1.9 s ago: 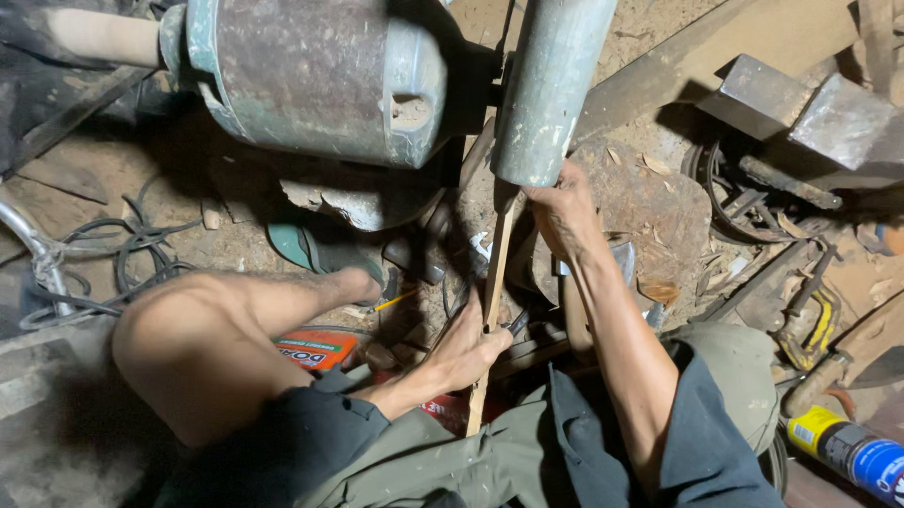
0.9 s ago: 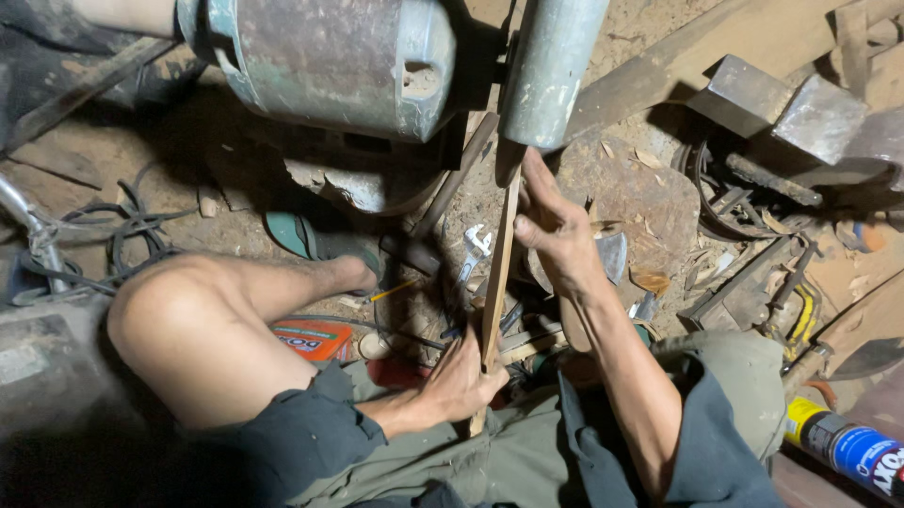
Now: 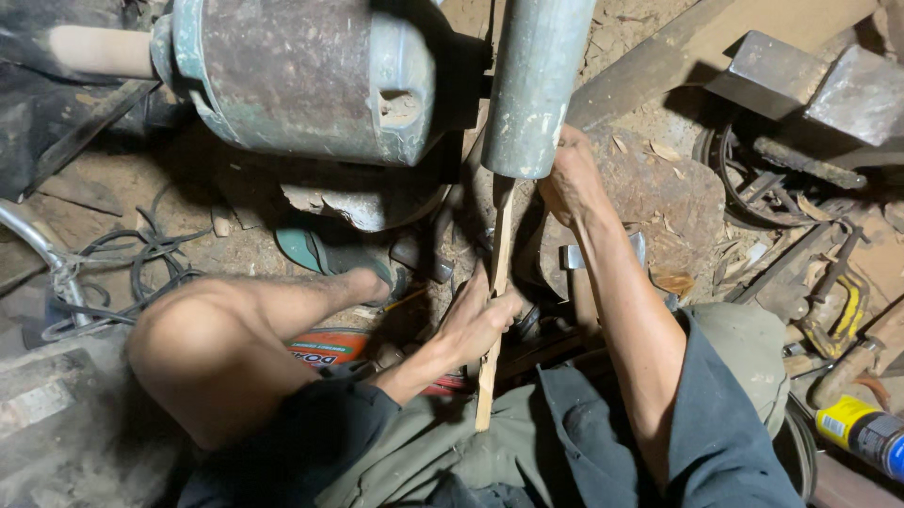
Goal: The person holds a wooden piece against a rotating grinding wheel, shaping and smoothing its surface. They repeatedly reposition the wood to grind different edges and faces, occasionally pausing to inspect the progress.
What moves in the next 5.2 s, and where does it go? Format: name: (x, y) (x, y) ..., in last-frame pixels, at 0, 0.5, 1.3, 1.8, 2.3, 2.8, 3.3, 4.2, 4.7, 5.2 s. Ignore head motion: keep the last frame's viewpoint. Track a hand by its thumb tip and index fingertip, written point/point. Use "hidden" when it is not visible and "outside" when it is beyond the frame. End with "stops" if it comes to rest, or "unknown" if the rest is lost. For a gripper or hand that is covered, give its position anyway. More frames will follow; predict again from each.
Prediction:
machete-shaped wooden piece: (501, 243) (496, 273) (521, 285) (510, 228) (508, 228) (500, 271) (496, 315) (507, 249) (503, 290) (504, 322)
left hand: (514, 300)/(508, 282) (515, 354)/(502, 335) (494, 310)/(522, 293) (487, 234)/(517, 266) (484, 228)/(519, 237) (478, 285)/(511, 288) (475, 343)/(503, 371) (482, 256)/(518, 263) (478, 317)/(509, 346) (480, 359)/(511, 383)
right hand: (523, 146)/(514, 128) (514, 184)/(510, 134) (542, 204)/(547, 144) (524, 158)/(514, 131) (520, 145)/(510, 126) (511, 195)/(507, 152) (506, 273)/(502, 209) (520, 169)/(511, 156) (514, 244)/(512, 181) (512, 301)/(510, 232)

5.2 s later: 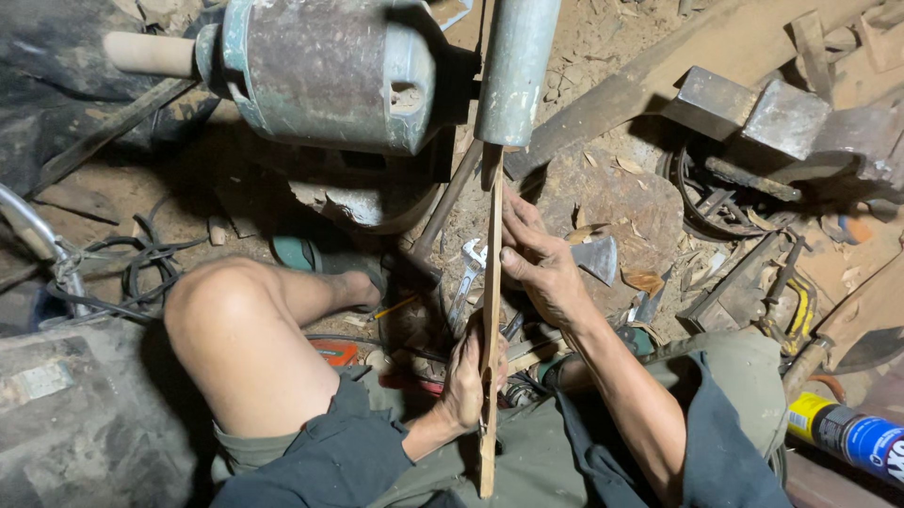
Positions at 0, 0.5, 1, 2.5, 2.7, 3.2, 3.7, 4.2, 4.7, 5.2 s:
machete-shaped wooden piece: (493, 289) (495, 314) (491, 280) (530, 258) (534, 249) (518, 235) (501, 223) (493, 245) (531, 253) (528, 246)
left hand: (472, 328)/(500, 354) (476, 344)/(504, 367) (470, 298)/(499, 329) (512, 256)/(495, 246) (512, 260)/(496, 246) (495, 229)/(527, 256) (487, 215)/(504, 237) (489, 264)/(499, 283) (496, 283)/(491, 260) (498, 261)/(489, 242)
right hand: (499, 261)/(497, 207) (505, 291)/(500, 227) (501, 218)/(498, 174) (565, 179)/(550, 146) (570, 175)/(555, 143) (532, 167)/(523, 145) (508, 156)/(505, 152) (502, 186)/(495, 164) (567, 218)/(558, 187) (564, 189)/(550, 161)

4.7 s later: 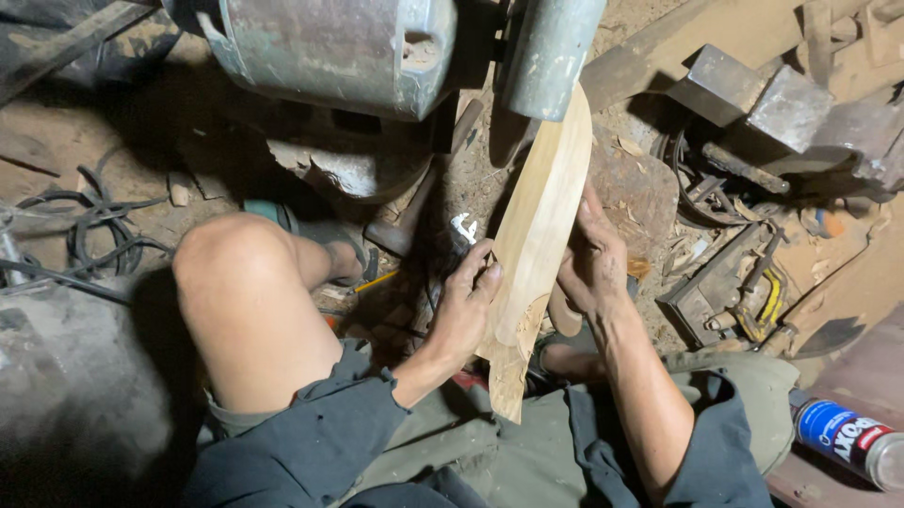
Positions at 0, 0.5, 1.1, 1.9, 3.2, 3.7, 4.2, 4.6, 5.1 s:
machete-shaped wooden piece: (537, 240) (535, 232) (512, 200) (503, 208) (452, 203) (442, 229) (450, 253) (494, 308) (523, 270)
left hand: (497, 270)/(492, 243) (502, 247)/(490, 224) (533, 228)/(528, 230) (519, 249)/(515, 251) (561, 328)/(563, 309) (565, 322)/(566, 299) (554, 321)/(557, 302) (541, 326)/(541, 289) (536, 305)/(557, 295)
right hand: (583, 206)/(571, 169) (582, 174)/(565, 139) (530, 141)/(526, 113) (521, 149)/(511, 137) (743, 224)/(680, 193) (735, 230)/(678, 213) (765, 262)/(688, 208) (708, 316)/(722, 275) (667, 310)/(665, 213)

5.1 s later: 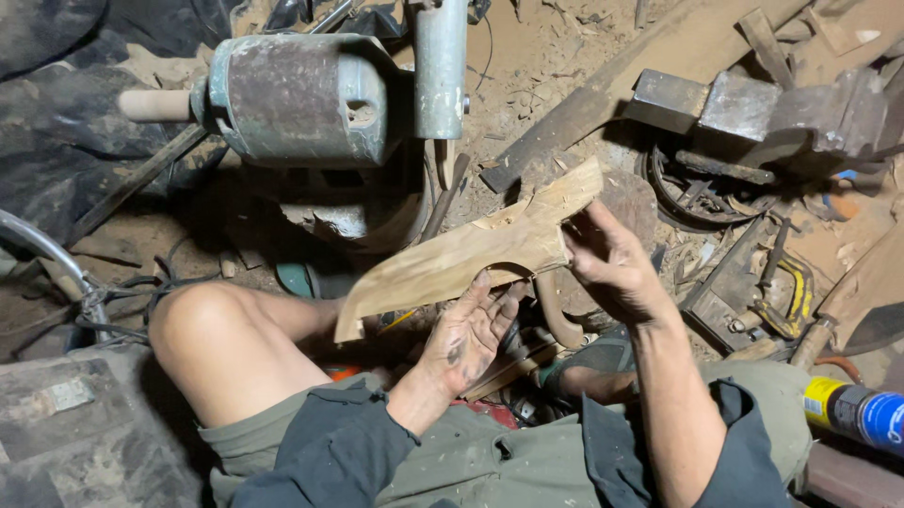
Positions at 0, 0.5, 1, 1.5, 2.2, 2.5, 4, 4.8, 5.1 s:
machete-shaped wooden piece: (466, 254) (488, 255) (464, 256) (455, 259) (453, 259) (454, 262) (464, 252) (466, 253) (461, 262)
left hand: (480, 279)/(502, 273) (504, 306)/(489, 293) (483, 272)/(462, 228) (476, 260)/(450, 229) (470, 265)/(451, 230) (467, 262)/(451, 230) (470, 281)/(454, 239) (487, 255)/(457, 226) (483, 261)/(458, 225)
right hand: (576, 262)/(576, 195) (549, 207)/(550, 165) (497, 194)/(503, 162) (478, 190)/(486, 161) (474, 183)/(482, 164) (471, 187)/(484, 164) (482, 225)/(502, 169) (488, 177)/(482, 161) (485, 182)/(475, 172)

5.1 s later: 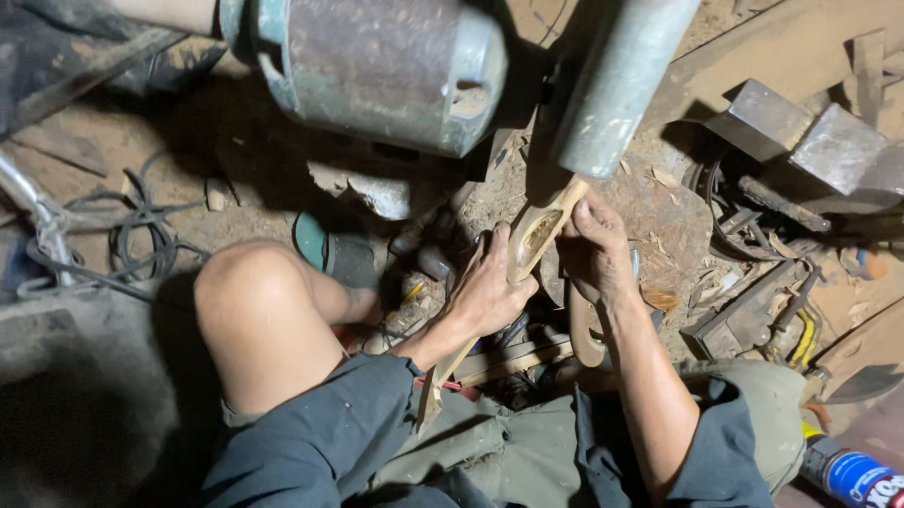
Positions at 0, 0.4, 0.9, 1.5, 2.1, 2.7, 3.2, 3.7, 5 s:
machete-shaped wooden piece: (508, 282) (508, 281) (499, 292) (491, 294) (484, 301) (497, 292) (490, 296) stops
left hand: (531, 282)/(503, 225) (533, 280)/(505, 221) (529, 279)/(512, 224) (523, 284)/(490, 234) (515, 295)/(489, 237) (527, 277)/(526, 242) (525, 286)/(500, 232) (518, 285)/(512, 229) (519, 281)/(514, 248)
right hand: (577, 208)/(556, 179) (574, 199)/(556, 173) (570, 194)/(562, 172) (557, 197)/(557, 175) (550, 206)/(548, 187) (574, 194)/(568, 169) (561, 197)/(569, 175) (550, 207)/(566, 179) (553, 204)/(567, 176)

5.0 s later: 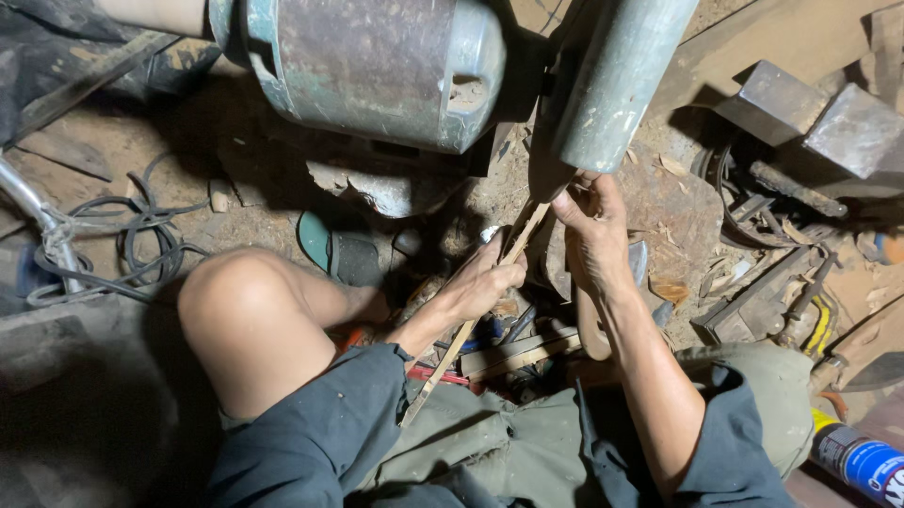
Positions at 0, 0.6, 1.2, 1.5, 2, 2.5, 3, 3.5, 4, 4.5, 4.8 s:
machete-shaped wooden piece: (487, 294) (483, 297) (518, 254) (517, 252) (512, 260) (515, 263) (515, 265) (528, 259) (512, 276) (505, 282) (502, 284)
left hand: (520, 279)/(514, 245) (514, 283)/(518, 267) (508, 272)/(507, 241) (510, 268)/(505, 259) (521, 268)/(510, 251) (520, 273)/(510, 272) (521, 275)/(513, 269) (524, 279)/(510, 225) (522, 279)/(522, 259) (515, 274)/(504, 276) (517, 276)/(503, 283)
right hand: (552, 200)/(567, 171) (545, 208)/(565, 191) (551, 245)/(588, 168) (549, 224)/(582, 164) (546, 209)/(584, 154) (537, 214)/(576, 165) (539, 202)/(586, 148) (583, 208)/(581, 158) (563, 200)/(574, 155) (553, 196)/(582, 152) (547, 203)/(575, 165)

